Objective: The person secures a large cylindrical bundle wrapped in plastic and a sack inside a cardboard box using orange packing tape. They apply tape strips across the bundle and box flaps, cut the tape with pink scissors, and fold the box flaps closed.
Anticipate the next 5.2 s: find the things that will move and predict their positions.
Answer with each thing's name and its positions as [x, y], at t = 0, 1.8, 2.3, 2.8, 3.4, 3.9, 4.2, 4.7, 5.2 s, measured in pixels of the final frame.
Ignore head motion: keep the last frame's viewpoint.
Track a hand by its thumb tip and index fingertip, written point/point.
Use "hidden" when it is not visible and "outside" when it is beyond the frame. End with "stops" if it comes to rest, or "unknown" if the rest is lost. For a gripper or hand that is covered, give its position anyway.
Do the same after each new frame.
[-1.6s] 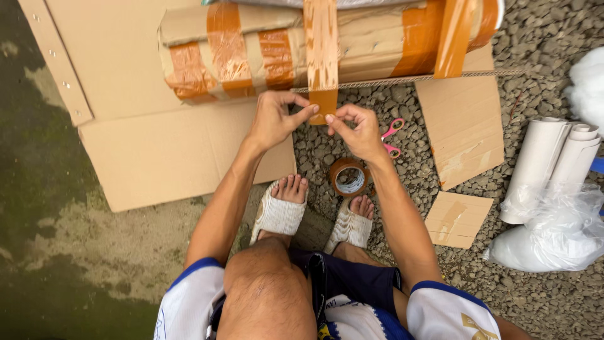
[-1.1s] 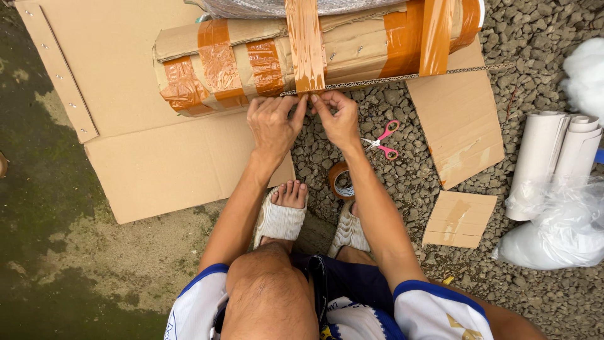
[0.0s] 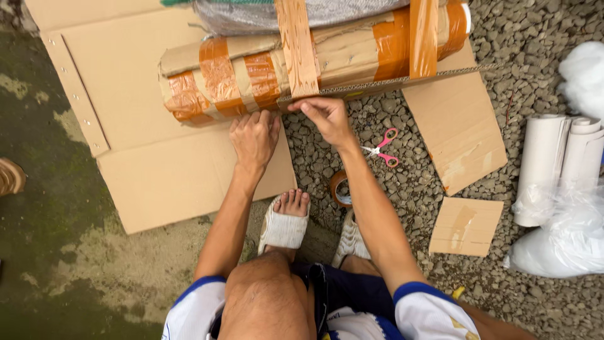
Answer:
large open cardboard box: [226, 61] [203, 33] [198, 40] [191, 48] [191, 48] [202, 41] [202, 37] [196, 34] [196, 35]
orange packing tape strip: [295, 33] hidden [272, 9] stops
orange packing tape strip: [424, 24] [412, 20] outside outside outside outside [404, 6] [407, 7] [408, 12]
right hand: [302, 105]/[294, 103] outside unknown

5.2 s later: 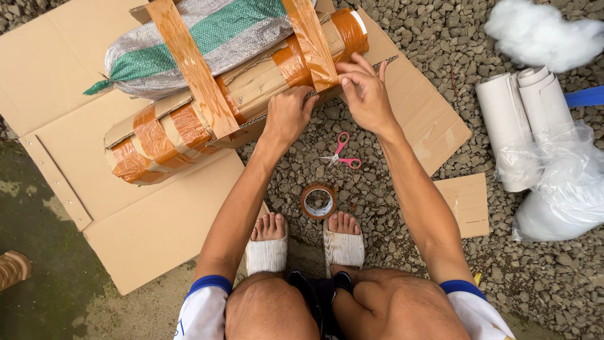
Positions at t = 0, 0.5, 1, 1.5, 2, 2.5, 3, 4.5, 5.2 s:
orange packing tape strip: [310, 33] [310, 38] [306, 43] [307, 44] [309, 47] [309, 50] [311, 56] [311, 61] [315, 64]
left hand: [315, 98]/[311, 92] [313, 99]/[309, 93] [313, 100]/[308, 94] [313, 100]/[308, 95] [314, 100]/[308, 96] [313, 100]/[308, 95] [313, 99]/[308, 94] [324, 106]/[327, 107] [307, 107]/[294, 94]
right hand: [341, 80]/[334, 83] [341, 105]/[339, 83] [335, 100]/[334, 84] [329, 96]/[333, 85] [324, 107]/[334, 99] [330, 96]/[335, 91] [334, 104]/[334, 105] [335, 107]/[324, 107] [336, 107]/[326, 113]

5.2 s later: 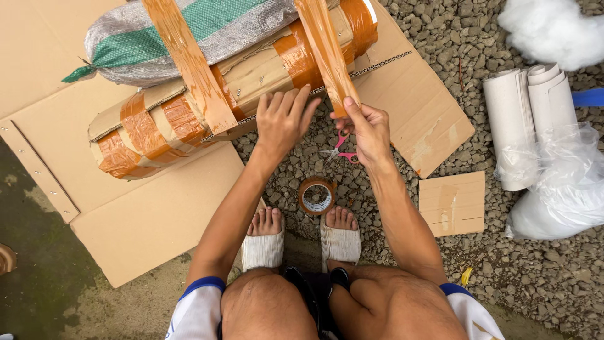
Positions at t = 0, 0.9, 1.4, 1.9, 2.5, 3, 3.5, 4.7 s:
orange packing tape strip: [326, 49] [327, 53] [326, 52] [322, 57] [324, 61] [323, 60] [324, 59] [324, 50]
left hand: [316, 98]/[302, 84] [319, 86]/[300, 87] [319, 85]/[301, 85] [316, 86]/[303, 86] [314, 84]/[300, 82] [316, 83]/[301, 84] [334, 87]/[301, 91] [327, 83]/[299, 96]
right hand: [348, 99]/[335, 104] [347, 108]/[336, 113] [341, 107]/[333, 115] [337, 110]/[329, 116] [342, 112]/[334, 121] [337, 107]/[329, 115] [338, 106]/[326, 112] [351, 96]/[363, 64]

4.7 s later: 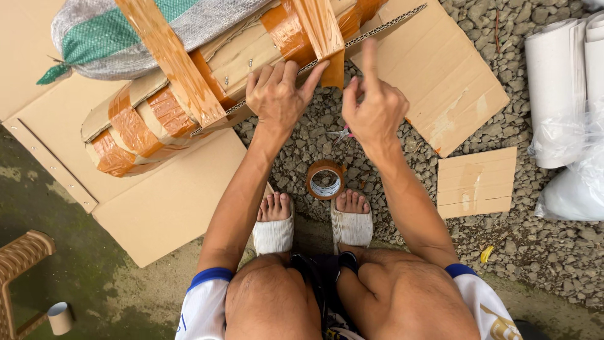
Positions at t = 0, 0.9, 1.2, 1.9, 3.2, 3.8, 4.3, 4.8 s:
large open cardboard box: [132, 90] [134, 92] [135, 95] [135, 89] [160, 68] [183, 60] [202, 61] [173, 81]
orange packing tape strip: [319, 24] [317, 24] [318, 24] [319, 18] outside outside stops
left hand: [323, 65]/[292, 81] [322, 68]/[291, 80] [323, 66]/[292, 81] [310, 74]/[291, 73] [224, 123]/[172, 73] outside outside [80, 47]/[51, 28]
right hand: [353, 78]/[364, 41] [323, 81]/[315, 86] [350, 57]/[342, 58] [344, 69]/[332, 73] [334, 57]/[326, 48] outside outside [315, 120]/[302, 100]

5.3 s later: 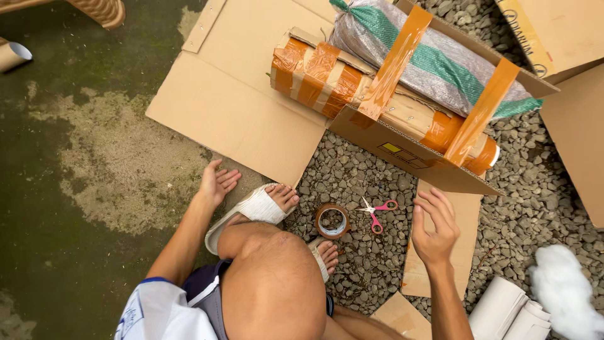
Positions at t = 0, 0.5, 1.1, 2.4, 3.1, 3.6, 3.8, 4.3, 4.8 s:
large open cardboard box: [321, 61] [318, 59] [336, 88] [342, 94] [347, 97] [360, 89] [354, 81] [353, 91] [348, 95]
left hand: [219, 159]/[226, 167] [280, 121]/[263, 93] [284, 104]/[265, 105] [264, 98]/[274, 77] [318, 112]/[374, 51] [356, 118]/[401, 67] [354, 116]/[381, 62] [336, 109]/[364, 53] [333, 106]/[356, 50]
right hand: [419, 207]/[417, 203] [368, 194]/[365, 188] outside [440, 7]/outside [442, 14]/[446, 6] [460, 3]/outside [458, 14]/[450, 14] [433, 20]/outside [421, 41]/[423, 46]

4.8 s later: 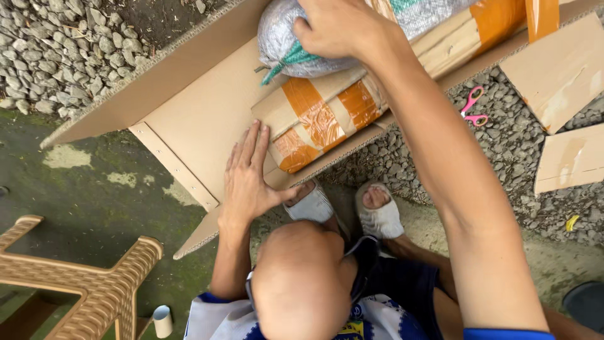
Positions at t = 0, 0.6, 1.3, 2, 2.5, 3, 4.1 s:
large open cardboard box: [293, 94] [302, 121] [315, 129] [269, 156] [266, 135] [271, 139] [316, 149]
left hand: [301, 188]/[262, 122] [300, 198]/[271, 157] [268, 220]/[227, 222] [217, 235]/[143, 252] [231, 219]/[184, 230] [224, 228]/[190, 235] [235, 230]/[190, 250]
right hand: [302, 20]/[308, 11] [302, 46]/[296, 10] [279, 64]/[284, 4] [275, 87]/[275, 28] [281, 67]/[273, 5] [264, 78]/[258, 28] [351, 214]/[348, 210]

